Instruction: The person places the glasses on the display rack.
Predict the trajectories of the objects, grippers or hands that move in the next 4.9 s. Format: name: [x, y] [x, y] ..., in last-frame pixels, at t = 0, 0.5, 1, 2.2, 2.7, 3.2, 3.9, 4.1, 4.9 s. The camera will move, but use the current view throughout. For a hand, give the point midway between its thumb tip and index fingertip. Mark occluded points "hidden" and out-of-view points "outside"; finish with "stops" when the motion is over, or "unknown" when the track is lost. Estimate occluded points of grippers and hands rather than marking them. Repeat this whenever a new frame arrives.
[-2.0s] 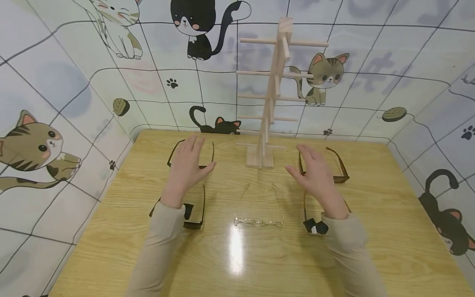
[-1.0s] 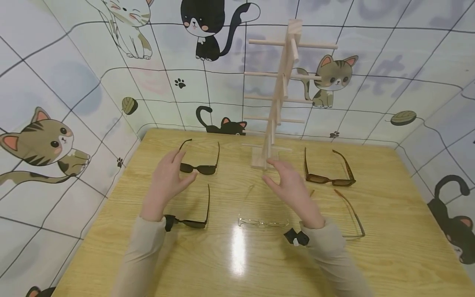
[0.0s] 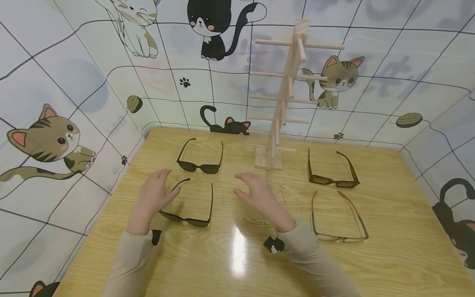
black sunglasses: [184, 219] [184, 219] [184, 219] [185, 219] [187, 219] [193, 216] [207, 209] [211, 207] [229, 200]
left hand: [177, 179] [171, 189] [169, 199] [169, 201] [171, 200] [175, 199] [188, 192] [192, 190] [209, 184]
right hand: [237, 183] [225, 193] [216, 206] [216, 215] [216, 214] [221, 208] [235, 200] [239, 199] [257, 191]

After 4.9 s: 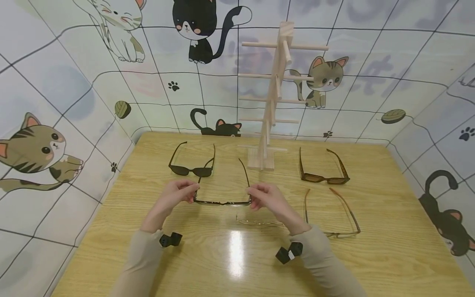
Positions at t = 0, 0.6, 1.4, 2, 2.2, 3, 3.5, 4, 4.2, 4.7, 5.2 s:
black sunglasses: [223, 203] [235, 199] [248, 195] [256, 190] [258, 188] [263, 175] [264, 168] stops
left hand: [202, 188] [215, 183] [228, 180] [236, 175] [238, 173] [243, 162] [244, 156] stops
right hand: [250, 192] [262, 189] [276, 186] [283, 181] [285, 179] [289, 167] [289, 160] stops

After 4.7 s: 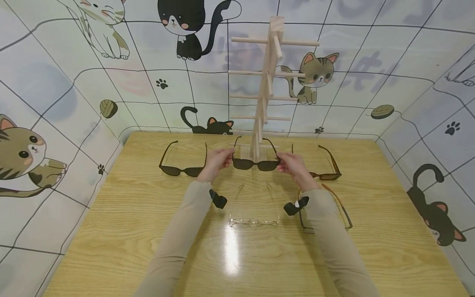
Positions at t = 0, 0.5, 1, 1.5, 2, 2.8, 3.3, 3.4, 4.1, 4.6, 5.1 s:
left hand: [237, 151] [237, 152] [235, 152] [230, 154] [223, 156] [210, 158] [201, 158] [199, 158] [186, 161] [181, 163] [175, 164]
right hand: [279, 155] [278, 156] [281, 157] [286, 162] [284, 165] [267, 168] [254, 172] [251, 173] [234, 174] [224, 175] [217, 171]

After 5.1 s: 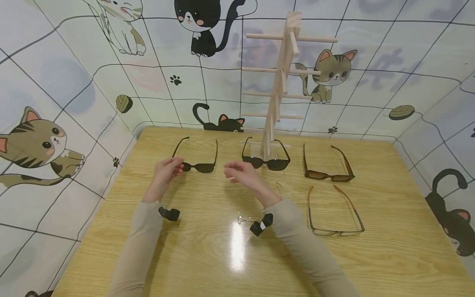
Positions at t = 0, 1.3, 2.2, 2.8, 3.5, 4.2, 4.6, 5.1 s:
black sunglasses: [193, 166] [193, 166] [193, 167] [191, 169] [192, 173] [201, 175] [207, 176] [220, 176]
left hand: [186, 159] [172, 155] [174, 157] [172, 160] [170, 163] [177, 164] [183, 164] [195, 162]
right hand: [227, 168] [221, 162] [218, 160] [218, 160] [220, 161] [230, 164] [239, 166] [252, 166]

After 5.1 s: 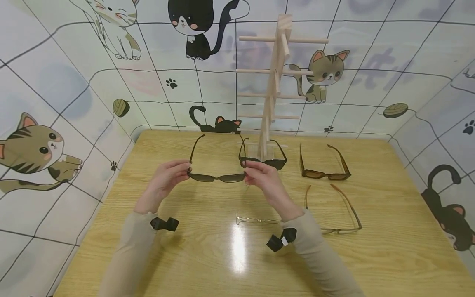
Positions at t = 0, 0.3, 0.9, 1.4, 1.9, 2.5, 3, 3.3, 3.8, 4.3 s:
black sunglasses: [217, 177] [226, 177] [238, 176] [247, 175] [254, 173] [262, 163] [264, 159] [265, 154] stops
left hand: [192, 164] [201, 163] [214, 161] [222, 159] [230, 156] [238, 151] [240, 146] [241, 141] stops
right hand: [248, 167] [258, 167] [271, 168] [279, 167] [287, 164] [293, 157] [296, 150] [296, 145] stops

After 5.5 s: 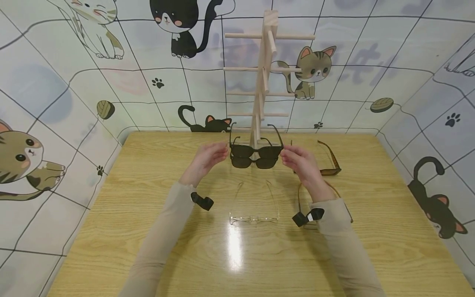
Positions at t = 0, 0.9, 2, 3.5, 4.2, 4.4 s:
left hand: [229, 145] [227, 161] [230, 189] [238, 202] [236, 199] [236, 197]
right hand: [286, 149] [284, 165] [283, 192] [278, 202] [281, 200] [281, 199]

